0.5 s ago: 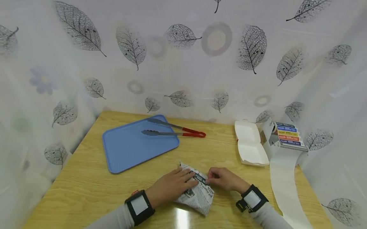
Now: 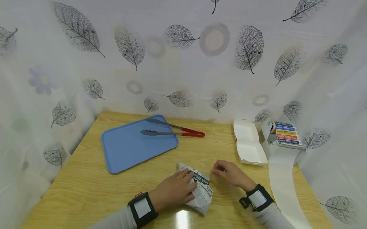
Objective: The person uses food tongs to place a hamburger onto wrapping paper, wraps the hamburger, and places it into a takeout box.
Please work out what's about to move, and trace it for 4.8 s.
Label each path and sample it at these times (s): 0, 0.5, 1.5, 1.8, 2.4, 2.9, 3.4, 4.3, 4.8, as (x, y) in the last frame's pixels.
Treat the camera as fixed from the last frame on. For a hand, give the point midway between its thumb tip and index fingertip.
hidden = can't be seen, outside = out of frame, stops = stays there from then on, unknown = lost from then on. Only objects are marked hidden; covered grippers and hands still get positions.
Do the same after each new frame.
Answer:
hamburger wrapped in newsprint-pattern paper: (198, 190) (192, 189) (173, 189) (171, 188) (169, 187) (163, 187) (158, 187) (179, 182) (212, 206)
clamshell takeout box: (249, 142) (249, 143) (213, 176) (205, 185) (203, 190) stops
left hand: (195, 192) (188, 192) (169, 191) (167, 190) (166, 186) (153, 170) (149, 177) (168, 176) (201, 205)
right hand: (214, 171) (240, 165) (200, 209) (190, 224) (181, 187) (174, 181) (171, 183) (193, 172) (223, 190)

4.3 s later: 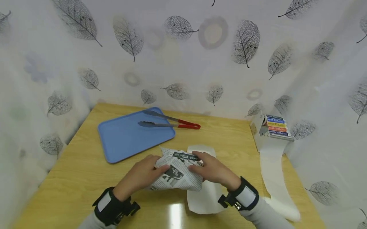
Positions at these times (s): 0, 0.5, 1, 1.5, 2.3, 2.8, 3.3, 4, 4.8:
hamburger wrapped in newsprint-pattern paper: (177, 170) (209, 191) (202, 192) (198, 185) (195, 185) (191, 185) (189, 185) (187, 186) (185, 188)
left hand: (167, 165) (199, 190) (192, 191) (188, 180) (183, 180) (181, 186) (178, 189) (175, 188) (173, 185)
right hand: (191, 161) (219, 177) (212, 182) (207, 178) (206, 185) (202, 184) (199, 184) (196, 187) (196, 188)

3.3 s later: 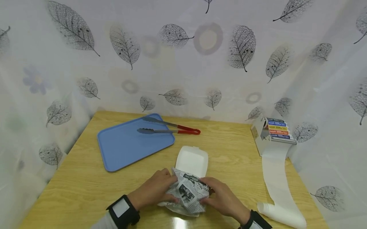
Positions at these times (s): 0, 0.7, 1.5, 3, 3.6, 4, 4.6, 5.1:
hamburger wrapped in newsprint-pattern paper: (189, 192) (186, 194) (185, 195) (183, 197) stops
left hand: (177, 196) (174, 195) (172, 192) (173, 193) (173, 189) (172, 188) (172, 192) (169, 196)
right hand: (199, 191) (196, 194) (196, 195) (194, 196) (195, 196) (191, 193) stops

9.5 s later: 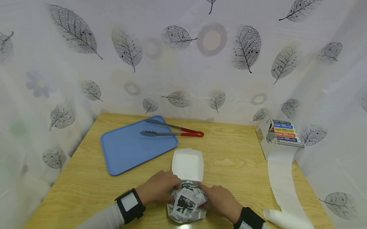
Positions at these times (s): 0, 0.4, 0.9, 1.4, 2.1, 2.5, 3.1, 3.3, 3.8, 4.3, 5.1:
left hand: (175, 200) (176, 198) (176, 199) (174, 204) (176, 200) (177, 198) (175, 195) (174, 196) (173, 197) (172, 195) (170, 189)
right hand: (198, 198) (198, 198) (198, 198) (199, 198) (199, 199) (197, 197) (199, 195) (198, 196) (201, 191) (204, 168) (196, 164)

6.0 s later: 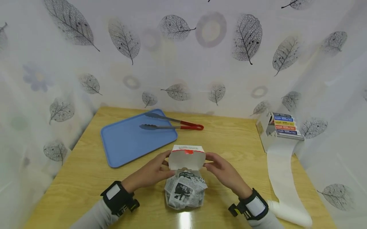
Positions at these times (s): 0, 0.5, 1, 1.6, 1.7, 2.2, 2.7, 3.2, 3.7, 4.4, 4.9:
hamburger wrapped in newsprint-pattern paper: (185, 190) (185, 190) (185, 190) (185, 190) (185, 190) (185, 194) (184, 176) (181, 175) (185, 172) (184, 159) hidden
clamshell takeout box: (187, 162) (187, 177) (186, 185) (187, 185) (187, 185) (186, 177) (186, 163) (186, 162) (187, 159) (187, 158) (186, 156)
left hand: (174, 160) (172, 176) (171, 179) (172, 182) (172, 183) (173, 179) (174, 164) (175, 165) (176, 161) (177, 150) (177, 147)
right hand: (203, 160) (203, 179) (202, 185) (201, 184) (202, 184) (199, 176) (198, 160) (199, 159) (200, 156) (196, 150) (195, 151)

